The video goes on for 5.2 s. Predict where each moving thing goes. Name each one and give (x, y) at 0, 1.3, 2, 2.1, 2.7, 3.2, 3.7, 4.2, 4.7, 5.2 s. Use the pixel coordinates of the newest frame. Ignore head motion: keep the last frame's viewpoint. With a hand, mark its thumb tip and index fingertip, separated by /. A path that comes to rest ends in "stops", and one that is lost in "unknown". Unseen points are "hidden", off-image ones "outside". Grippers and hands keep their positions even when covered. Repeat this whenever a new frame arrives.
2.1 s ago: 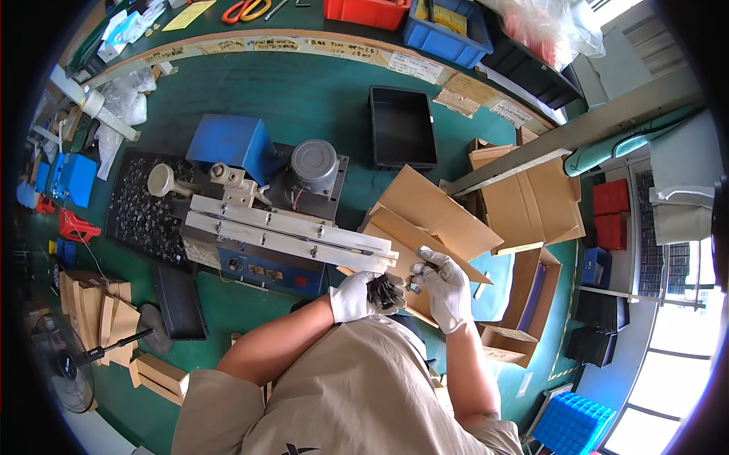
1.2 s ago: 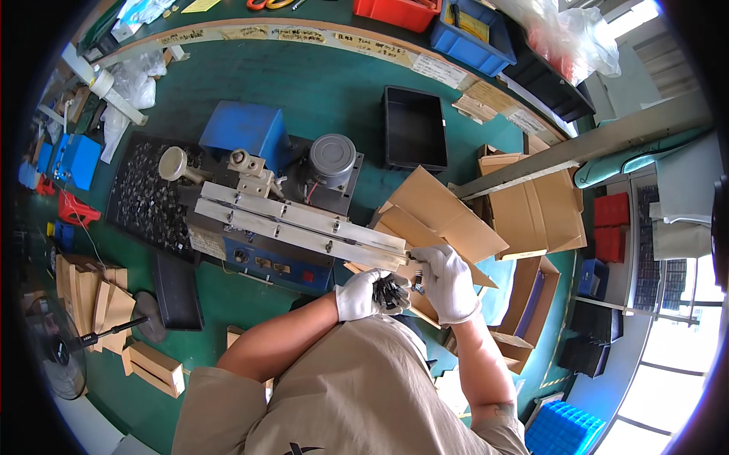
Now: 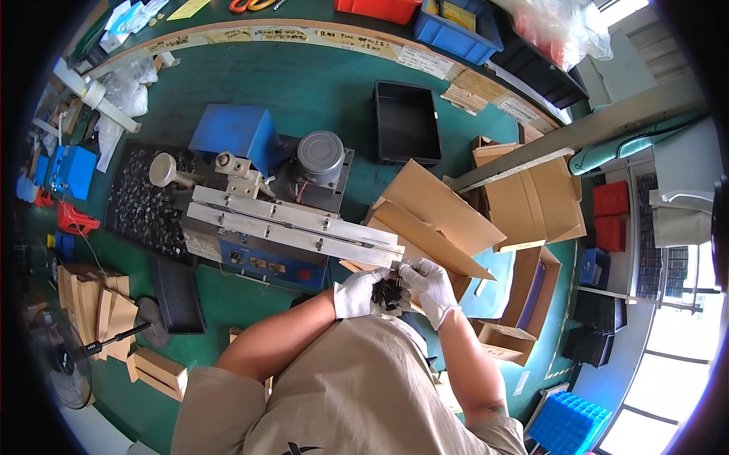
left hand: (386, 266)/(405, 276) (384, 264)/(400, 274) (392, 265)/(400, 277) (392, 265)/(400, 277) (381, 259)/(398, 272) (384, 260)/(404, 268) (376, 251)/(406, 270) (373, 258)/(402, 271) (382, 266)/(402, 281) (382, 266)/(406, 279)
right hand: (400, 271)/(395, 271) (405, 278)/(407, 268) (405, 278)/(411, 278) (405, 271)/(407, 271) (416, 262)/(414, 249) (395, 262)/(397, 243) (488, 291)/(439, 231) (412, 289)/(418, 264) (408, 296)/(409, 285) (428, 264)/(423, 255)

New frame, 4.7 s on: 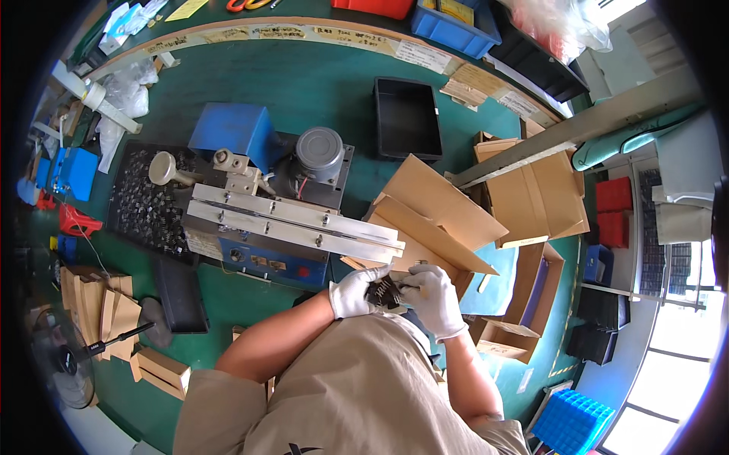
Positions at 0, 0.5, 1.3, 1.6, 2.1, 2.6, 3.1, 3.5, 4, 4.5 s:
small black component: hidden hidden hidden hidden hidden (413, 256) (405, 245) (395, 247) hidden hidden
left hand: (384, 262)/(404, 278) (383, 262)/(407, 275) (379, 261)/(403, 273) (380, 257)/(405, 270) (380, 261)/(401, 270) (384, 262)/(409, 274) (381, 261)/(405, 273) (390, 283)/(405, 270) (390, 267)/(405, 267) (386, 262)/(408, 279)
right hand: (409, 292)/(410, 281) (430, 259)/(424, 251) (405, 256)/(405, 237) (413, 265)/(414, 245) (394, 289)/(395, 270) (415, 259)/(417, 254) (409, 252)/(412, 250) (400, 255)/(404, 244) (401, 278)/(402, 261) (413, 265)/(412, 257)

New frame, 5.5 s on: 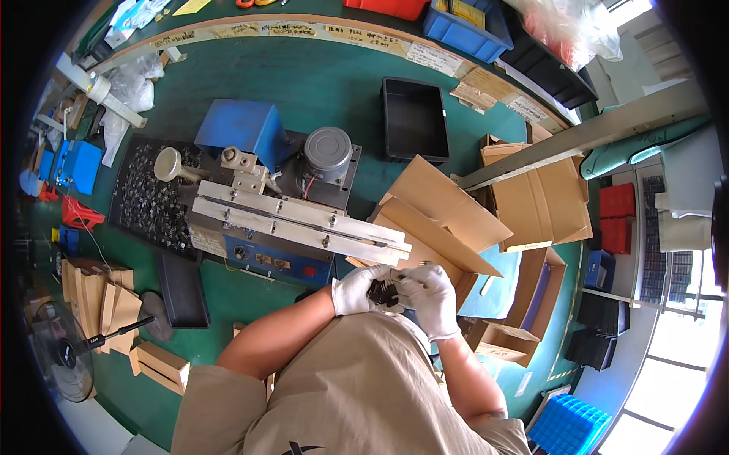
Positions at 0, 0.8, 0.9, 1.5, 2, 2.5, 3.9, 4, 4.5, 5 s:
small black component: (400, 276) (409, 249) (401, 250) hidden hidden hidden hidden hidden hidden hidden
small black component: hidden hidden hidden hidden (424, 254) (404, 247) hidden hidden hidden hidden
left hand: (384, 260)/(409, 276) (392, 284)/(407, 273) (392, 300)/(407, 274) (384, 259)/(407, 274) (385, 260)/(410, 275) stops
right hand: (406, 284)/(406, 277) (411, 254)/(413, 246) (407, 255)/(409, 244) (402, 284)/(405, 273) (428, 263)/(425, 244) (416, 258)/(417, 230) (418, 259)/(424, 240) (417, 269)/(425, 251) (414, 281)/(410, 275) (413, 274)/(411, 266)

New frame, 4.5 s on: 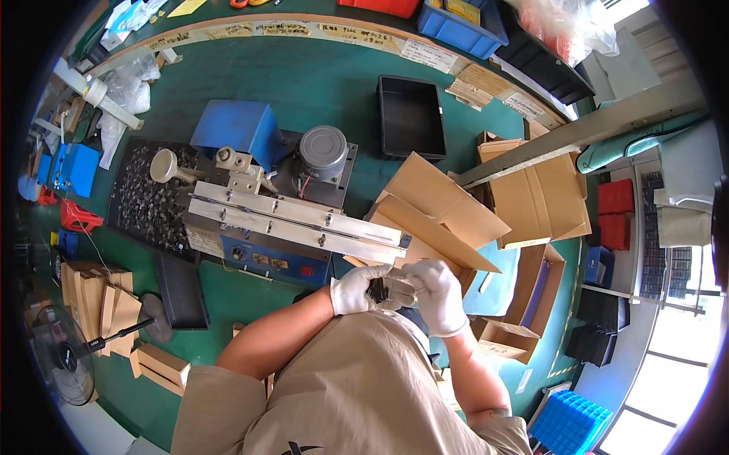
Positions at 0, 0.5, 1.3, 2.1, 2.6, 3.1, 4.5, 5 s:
left hand: (387, 261)/(406, 279) (384, 263)/(405, 278) (382, 262)/(405, 278) (386, 263)/(402, 276) (384, 260)/(401, 274) (383, 259)/(402, 268) (386, 276)/(395, 272) (379, 257)/(398, 268)
right hand: (411, 279)/(407, 273) (410, 272)/(408, 264) (411, 257)/(407, 243) (405, 275)/(404, 271) (411, 254)/(410, 241) (395, 287)/(397, 269) (398, 258)/(411, 235) (388, 295)/(389, 274)

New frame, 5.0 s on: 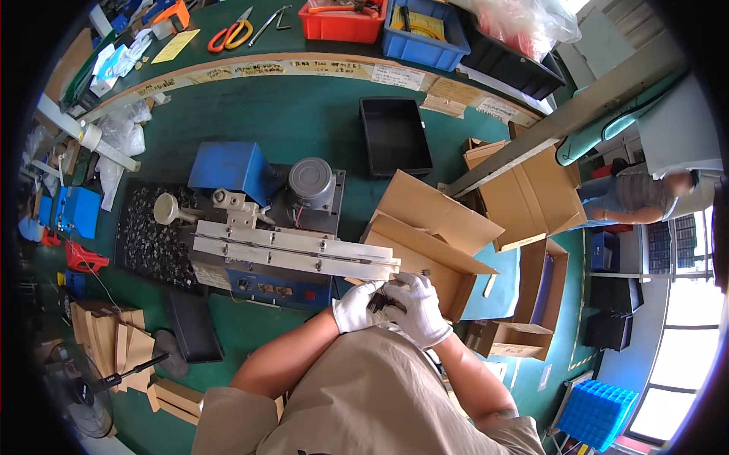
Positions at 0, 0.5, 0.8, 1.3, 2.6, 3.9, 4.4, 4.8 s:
left hand: (380, 276)/(399, 284) (383, 277)/(402, 285) (382, 277)/(399, 285) (382, 277)/(400, 288) (381, 280)/(400, 286) (396, 287)/(399, 297) (385, 278)/(396, 287) (380, 278)/(397, 280)
right hand: (391, 311)/(390, 290) (414, 287)/(412, 288) (428, 275)/(421, 275) (421, 271)/(414, 256) (407, 269)/(397, 256) (403, 289)/(403, 275) (418, 272)/(411, 259) (401, 272)/(395, 255)

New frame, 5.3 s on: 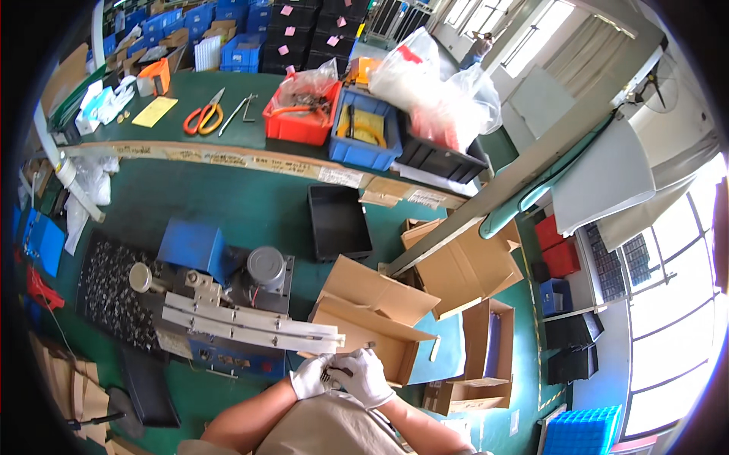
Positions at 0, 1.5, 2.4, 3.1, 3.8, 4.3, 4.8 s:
left hand: (333, 356)/(347, 359) (337, 350)/(351, 354) (336, 350)/(351, 360) (337, 355)/(351, 351) (344, 377)/(356, 366) (337, 346)/(349, 350) (318, 350)/(333, 351)
right hand: (337, 372)/(338, 362) (335, 374)/(338, 362) (336, 372)/(341, 364) (359, 341)/(352, 331) (335, 379)/(331, 370) (352, 341)/(352, 335) (378, 350)/(386, 332)

